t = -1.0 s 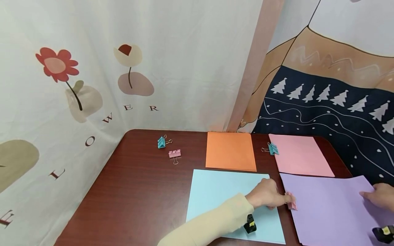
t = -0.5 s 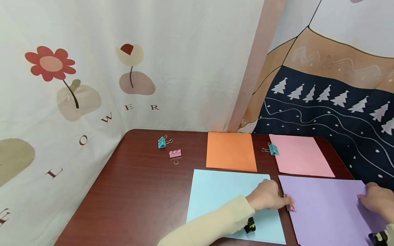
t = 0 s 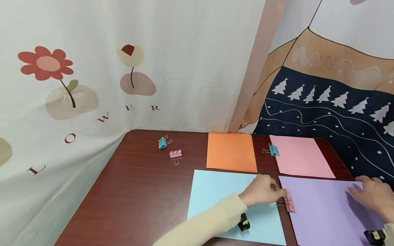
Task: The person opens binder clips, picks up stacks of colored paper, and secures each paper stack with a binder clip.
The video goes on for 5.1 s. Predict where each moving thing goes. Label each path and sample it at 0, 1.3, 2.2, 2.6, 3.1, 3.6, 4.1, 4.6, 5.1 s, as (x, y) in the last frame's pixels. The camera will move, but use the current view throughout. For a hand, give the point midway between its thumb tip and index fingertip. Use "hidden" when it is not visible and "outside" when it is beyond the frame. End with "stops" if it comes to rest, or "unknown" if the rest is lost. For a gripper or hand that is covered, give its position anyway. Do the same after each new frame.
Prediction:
left hand: (277, 197) (216, 143) (179, 133) (166, 132) (161, 134) (162, 136) (160, 137) (160, 138) (156, 141)
right hand: (354, 185) (284, 154) (258, 150) (249, 149) (241, 150) stops

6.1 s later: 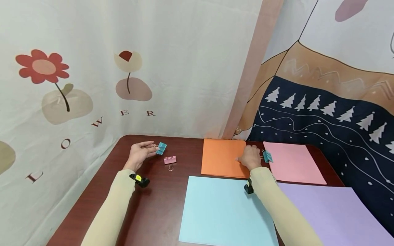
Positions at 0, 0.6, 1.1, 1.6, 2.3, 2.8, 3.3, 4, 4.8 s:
teal binder clip: (161, 148) (169, 146) (176, 146) (180, 145) (184, 143) (190, 142) (194, 142) (200, 143) (204, 147)
orange paper stack: (225, 158) (225, 158) (225, 158) (225, 157) (226, 157) (229, 155) (233, 151) (240, 148) (241, 149)
left hand: (150, 145) (157, 143) (163, 144) (167, 143) (170, 140) (176, 140) (179, 140) (185, 141) (190, 145)
right hand: (236, 156) (236, 158) (236, 158) (235, 158) (237, 154) (238, 153) (243, 149) (250, 147) (251, 147)

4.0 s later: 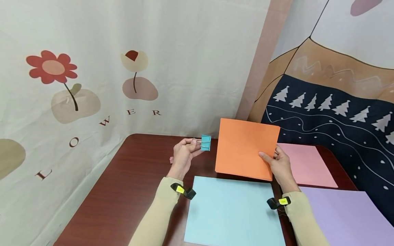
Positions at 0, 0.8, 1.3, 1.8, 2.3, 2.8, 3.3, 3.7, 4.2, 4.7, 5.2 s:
teal binder clip: (206, 143) (210, 148) (211, 148) (212, 149) (212, 147) (213, 146) (212, 147) (210, 151) (209, 155) stops
orange paper stack: (246, 149) (248, 150) (247, 150) (244, 151) (242, 150) (242, 149) (238, 151) (234, 155) (233, 159) stops
left hand: (191, 141) (196, 145) (197, 146) (198, 146) (199, 144) (201, 145) (201, 145) (199, 148) (197, 150) (197, 154) (195, 150)
right hand: (258, 147) (258, 148) (257, 148) (255, 149) (253, 150) (253, 147) (249, 149) (245, 153) (244, 157) stops

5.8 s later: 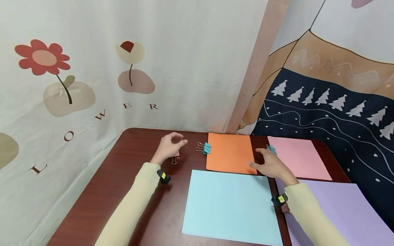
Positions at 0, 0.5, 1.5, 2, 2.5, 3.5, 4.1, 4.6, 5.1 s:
light blue paper stack: (231, 205) (231, 205) (231, 205) (231, 205) (231, 206) (231, 205) (232, 203) (231, 194) (235, 184)
left hand: (180, 139) (169, 149) (166, 148) (164, 151) (166, 149) (167, 149) (165, 148) (166, 147) (168, 145)
right hand: (248, 156) (254, 172) (255, 191) (255, 189) (255, 186) (254, 183) (254, 179) (257, 172) (263, 162)

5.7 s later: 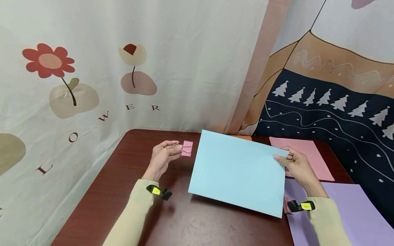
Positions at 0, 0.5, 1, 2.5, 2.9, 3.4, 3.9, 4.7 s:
pink binder clip: (187, 148) (191, 150) (194, 151) (193, 154) (193, 159) (190, 168) (187, 181) (186, 193)
light blue paper stack: (240, 172) (239, 168) (238, 168) (234, 170) (234, 174) (231, 183) (228, 194) (227, 206)
left hand: (174, 145) (179, 145) (182, 148) (182, 149) (182, 155) (177, 165) (173, 179) (172, 192)
right hand: (270, 155) (270, 151) (269, 151) (265, 151) (263, 152) (257, 159) (252, 169) (252, 183)

